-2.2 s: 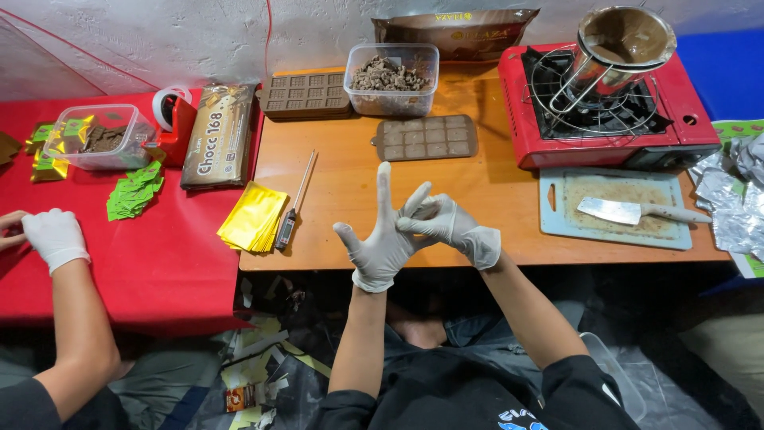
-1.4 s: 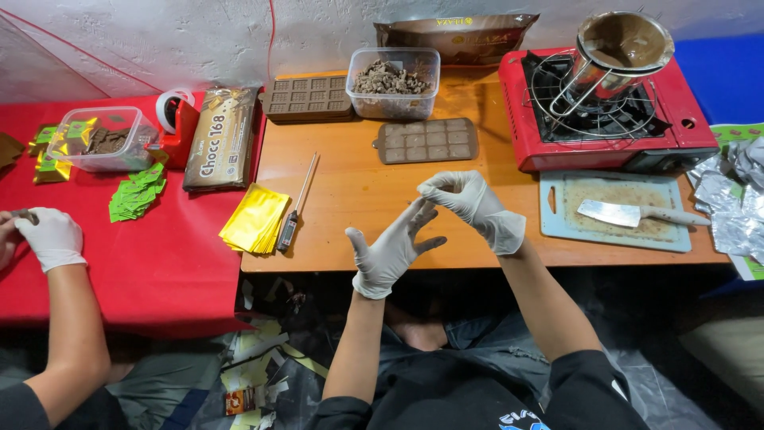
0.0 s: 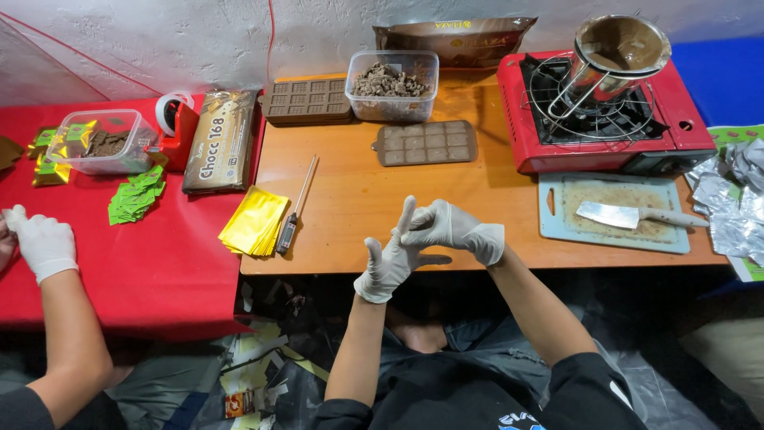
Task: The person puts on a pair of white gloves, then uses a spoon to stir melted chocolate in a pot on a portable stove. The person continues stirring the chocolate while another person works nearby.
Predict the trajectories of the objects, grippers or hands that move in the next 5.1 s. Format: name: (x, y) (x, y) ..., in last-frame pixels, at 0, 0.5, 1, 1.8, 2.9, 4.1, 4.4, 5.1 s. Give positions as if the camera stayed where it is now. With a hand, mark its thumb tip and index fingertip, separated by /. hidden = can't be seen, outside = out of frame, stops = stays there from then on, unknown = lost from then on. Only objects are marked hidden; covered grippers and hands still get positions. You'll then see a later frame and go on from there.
left hand: (357, 235)/(413, 193) (306, 200)/(321, 175) (311, 187)/(329, 174) (370, 145)/(350, 126) (367, 149)/(352, 119) (375, 145)/(361, 114) (376, 146)/(361, 115) (374, 168)/(367, 148)
right hand: (398, 242)/(398, 236) (392, 248)/(393, 230) (393, 244)/(394, 243) (396, 231)/(394, 223) (387, 232)/(377, 255) (394, 228)/(371, 259) (394, 224)/(373, 255) (414, 176)/(413, 178)

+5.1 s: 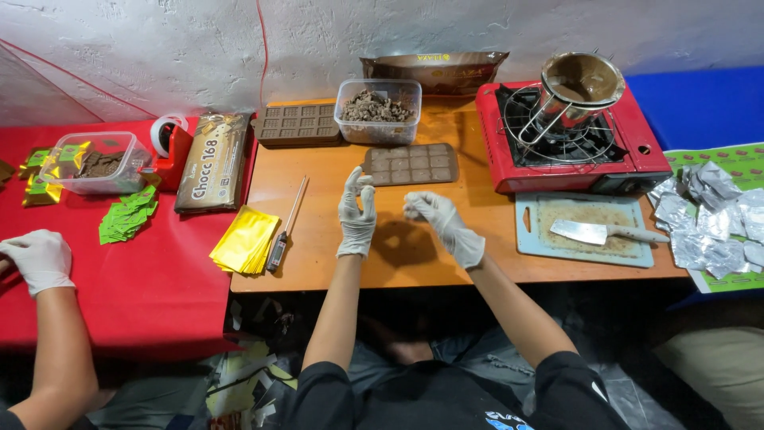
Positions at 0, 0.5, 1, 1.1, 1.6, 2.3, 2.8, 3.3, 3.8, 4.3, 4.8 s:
metal spoon: hidden hidden (431, 91) (434, 95) (438, 108) (446, 76) (632, 22) (635, 73) (619, 85) stops
left hand: (367, 187)/(360, 168) (383, 183)/(381, 166) (385, 191)/(382, 173) (385, 192)/(383, 173) (386, 191)/(385, 175) (389, 189)/(388, 173) (389, 179)/(392, 168) (382, 183)/(380, 168) (372, 185)/(370, 173) (373, 185)/(373, 173) (375, 191)/(374, 176)
right hand: (406, 195)/(405, 197) (420, 97)/(423, 95) (434, 74)/(432, 91) (440, 76)/(436, 92) (461, 88)/(448, 101) (482, 56)/(461, 71) outside/(651, 17) (678, 52)/(658, 64) (631, 77)/(626, 78) (632, 79)/(619, 86) (631, 84)/(625, 91)

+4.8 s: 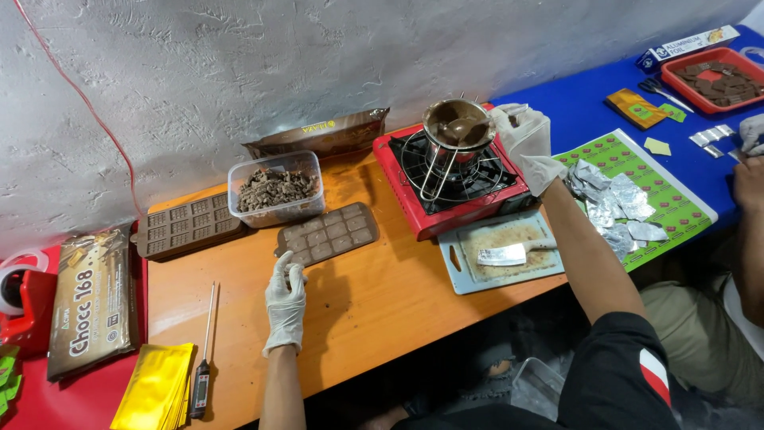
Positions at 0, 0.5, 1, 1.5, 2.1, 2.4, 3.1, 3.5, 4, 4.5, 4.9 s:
metal spoon: (488, 121) (499, 104) (494, 120) (487, 124) (488, 127) (487, 128) (487, 127) (487, 129) (487, 130) (504, 100) (489, 119)
right hand: (498, 115)/(495, 121) (515, 94)/(506, 98) (508, 108)/(504, 118) (489, 117)/(490, 123) (497, 117)/(495, 113) (496, 118)/(495, 116) (495, 121)/(491, 119) (498, 114)/(494, 117) (497, 118)/(495, 122) (522, 90)/(524, 87) (497, 100)/(501, 110)

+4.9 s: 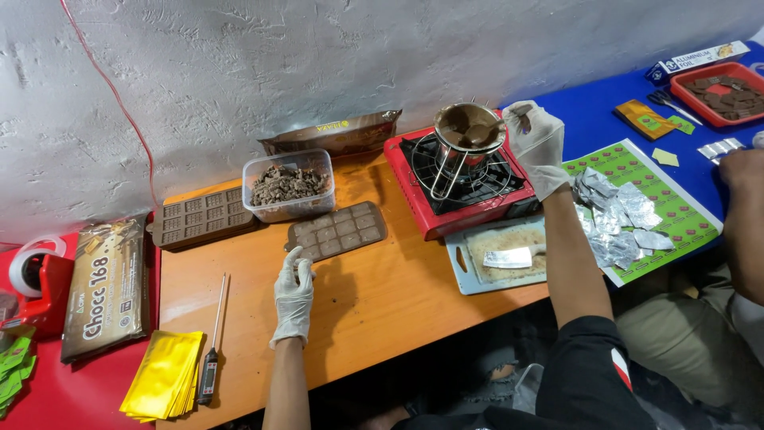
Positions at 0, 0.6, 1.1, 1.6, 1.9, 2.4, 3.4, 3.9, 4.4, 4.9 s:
metal spoon: (500, 122) (496, 120) (502, 123) (498, 130) (494, 133) (500, 130) (500, 118) (489, 133) (504, 124) (496, 132)
left hand: (305, 264)/(302, 249) (422, 205)/(400, 192) (437, 190)/(423, 171) (411, 175)/(403, 154) (405, 169)/(396, 149) (405, 171)/(396, 151) (403, 170)/(394, 151) (402, 170)/(394, 151) (400, 171)/(392, 155) (402, 176)/(392, 152)
right hand: (509, 103)/(513, 113) (511, 101)/(514, 107) (515, 110)/(518, 105) (508, 121)/(511, 116) (500, 126)/(501, 119) (508, 121)/(511, 117) (510, 115)/(511, 114) (492, 122)/(495, 127) (515, 115)/(518, 116) (504, 124)/(505, 120)

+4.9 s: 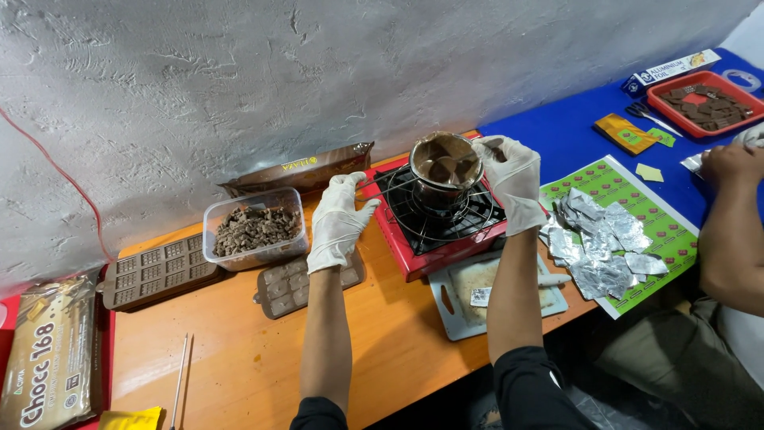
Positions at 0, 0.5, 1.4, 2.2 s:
metal spoon: (470, 155) (466, 157) (490, 162) (469, 161)
left hand: (378, 204)/(367, 179) (379, 204)/(367, 178) (373, 202)/(370, 195) (371, 201)/(368, 199)
right hand: (477, 146)/(478, 143) (467, 148)/(471, 144) (495, 154)/(498, 155) (474, 155)/(478, 155)

